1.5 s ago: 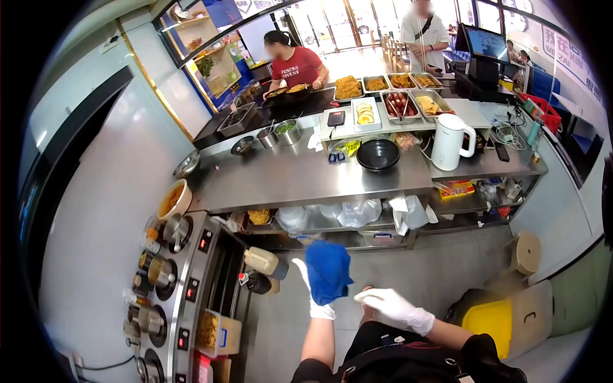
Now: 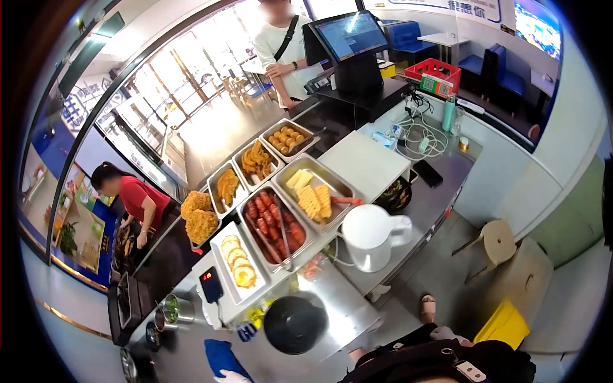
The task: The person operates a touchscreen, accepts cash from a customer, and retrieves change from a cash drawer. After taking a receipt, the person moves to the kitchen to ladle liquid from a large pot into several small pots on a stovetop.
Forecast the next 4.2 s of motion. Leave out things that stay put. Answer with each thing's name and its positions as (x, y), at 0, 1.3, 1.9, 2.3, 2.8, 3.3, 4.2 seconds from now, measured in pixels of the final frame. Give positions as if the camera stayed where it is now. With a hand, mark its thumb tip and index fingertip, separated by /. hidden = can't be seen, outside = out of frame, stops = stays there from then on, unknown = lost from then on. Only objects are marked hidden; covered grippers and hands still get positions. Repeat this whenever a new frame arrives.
blue cloth: (224, 360) (233, 350) stops
left hand: (220, 372)/(215, 376) (426, 152)/(434, 154) (414, 132)/(414, 135) (390, 149)/(391, 151) (392, 150)/(392, 151) (392, 148)/(394, 149) (391, 152)/(391, 153)
right hand: (429, 335)/(430, 335) (442, 143)/(444, 155) (430, 105)/(422, 103) (379, 34)/(374, 27) (355, 25)/(349, 19) (386, 33)/(381, 29) (376, 39)/(371, 31)

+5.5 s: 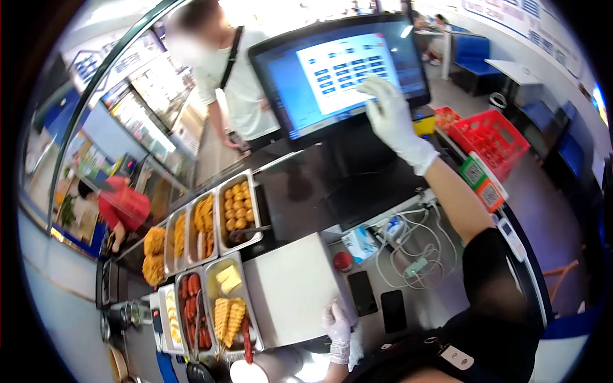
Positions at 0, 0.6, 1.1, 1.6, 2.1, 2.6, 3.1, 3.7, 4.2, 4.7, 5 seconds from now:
right hand: (371, 101)/(363, 87) (365, 102)/(356, 91) (362, 112)/(354, 104) (363, 107)/(358, 100) (359, 108)/(351, 100) (369, 97)/(362, 90) (374, 92)/(366, 81) (375, 89)/(365, 78) (359, 82)/(344, 65) (389, 97)/(374, 80) (391, 110)/(378, 92)

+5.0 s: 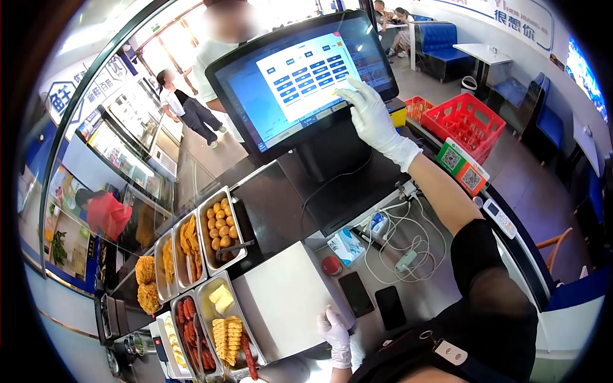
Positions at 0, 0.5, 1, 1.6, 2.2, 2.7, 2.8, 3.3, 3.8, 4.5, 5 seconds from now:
right hand: (356, 108)/(340, 92) (369, 86)/(366, 74) (359, 66)/(348, 52) (375, 69)/(365, 49) (393, 70)/(383, 53) (343, 47)/(330, 30) (342, 46)/(328, 31) (368, 98)/(363, 85) (347, 95)/(340, 77) (337, 96)/(331, 79) (370, 103)/(364, 93)

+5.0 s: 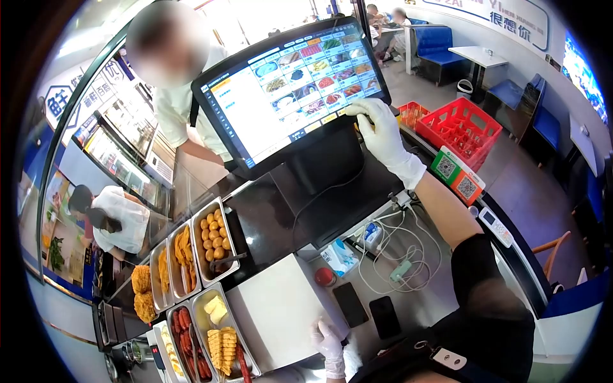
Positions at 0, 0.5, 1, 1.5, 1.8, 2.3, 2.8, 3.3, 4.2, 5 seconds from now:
left hand: (321, 322)/(323, 319) (320, 322)/(324, 321) (320, 322)/(323, 319) (297, 316)/(306, 302) (333, 316)/(329, 299) (337, 352)/(347, 323) (382, 355)/(391, 346) (363, 347)/(379, 345) (368, 347)/(342, 304) (375, 348)/(345, 316)
right hand: (359, 116)/(353, 106) (303, 73)/(290, 53) (348, 215)/(336, 207) (331, 299)/(306, 307) (366, 294)/(312, 313) (386, 321)/(345, 337) (416, 338)/(378, 351) (409, 332)/(369, 349) (356, 329)/(360, 331) (363, 334)/(363, 333)

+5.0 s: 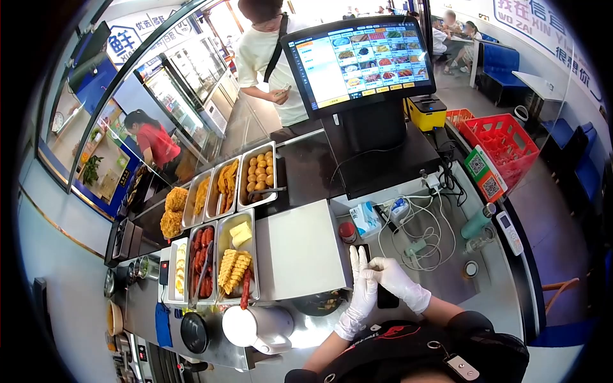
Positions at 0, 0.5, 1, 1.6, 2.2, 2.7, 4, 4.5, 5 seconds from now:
left hand: (373, 279)/(356, 247) (384, 289)/(367, 261) (380, 290)/(370, 268) (343, 265)/(347, 265) (351, 257)/(355, 260) stops
right hand: (366, 273)/(366, 274) (373, 284)/(374, 289) (375, 292)/(376, 296) (395, 282)/(393, 286) (374, 274)/(372, 279) (359, 277)/(357, 282) (404, 156)/(408, 134) (405, 118)/(404, 97) (392, 109)/(388, 89)

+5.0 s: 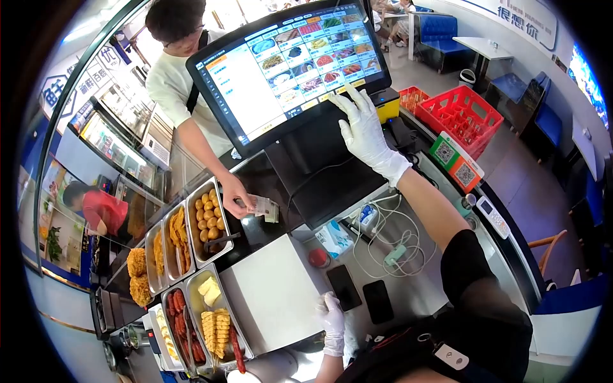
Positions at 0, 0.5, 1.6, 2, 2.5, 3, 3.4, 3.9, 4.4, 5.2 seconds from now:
folded banknotes: (265, 208) (265, 208) (269, 242) (273, 257) (277, 254) (280, 260) (308, 270) (374, 295) (389, 284) (380, 255)
black cash drawer: (351, 202) (351, 202) (351, 202) (351, 202) (351, 202) (351, 202) (351, 202) (351, 202) (351, 202) (380, 227)
left hand: (327, 294)/(333, 295) (328, 295)/(333, 295) (277, 248)/(266, 249) (282, 266)/(278, 266) (284, 266)/(277, 264) (282, 270)/(273, 268) (307, 277)/(295, 271) (365, 296)/(352, 272) (366, 287)/(372, 273) (354, 273)/(345, 254)
right hand: (344, 121)/(336, 97) (350, 143)/(345, 129) (323, 98)/(312, 77) (300, 80)/(284, 63) (318, 87)/(301, 73) (341, 85)/(330, 65) (353, 184)/(351, 170) (376, 272)/(369, 271) (378, 274)/(375, 270) (377, 213)/(374, 210)

